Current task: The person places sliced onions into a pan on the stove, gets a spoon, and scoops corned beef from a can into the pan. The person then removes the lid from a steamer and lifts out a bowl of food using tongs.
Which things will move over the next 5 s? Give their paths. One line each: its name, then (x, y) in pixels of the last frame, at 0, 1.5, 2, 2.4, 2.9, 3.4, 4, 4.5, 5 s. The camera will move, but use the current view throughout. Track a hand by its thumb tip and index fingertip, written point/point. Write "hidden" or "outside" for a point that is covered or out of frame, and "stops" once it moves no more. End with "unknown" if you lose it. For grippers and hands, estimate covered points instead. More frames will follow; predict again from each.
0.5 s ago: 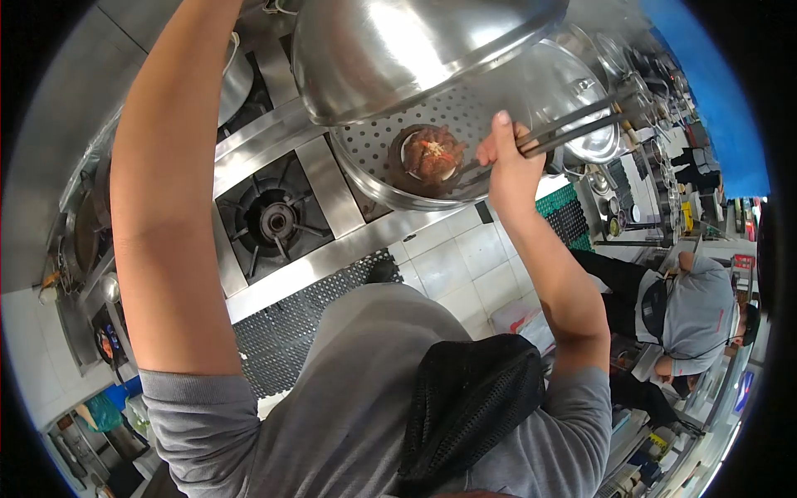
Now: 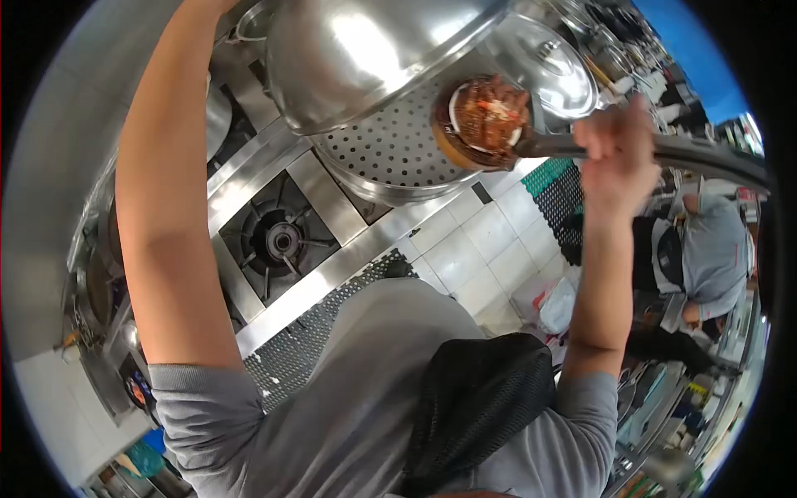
domed steel steamer lid: (374, 56) (392, 152) (392, 152) (392, 152) (392, 152) (392, 152) (392, 152) hidden hidden
bowl of food: (483, 121) (508, 403) (495, 412) (450, 447) outside outside outside outside outside
long metal tongs: (635, 149) (553, 471) (531, 480) outside outside outside outside outside outside
left hand: outside (377, 255)/(381, 266) (380, 252)/(379, 264) (382, 267)/(376, 277) (331, 355)/(320, 353) (299, 407)/(296, 397) (319, 436)/(318, 425) outside outside
right hand: (627, 91)/(614, 138) (570, 455)/(548, 462) (549, 465)/(526, 469) outside outside outside outside outside outside

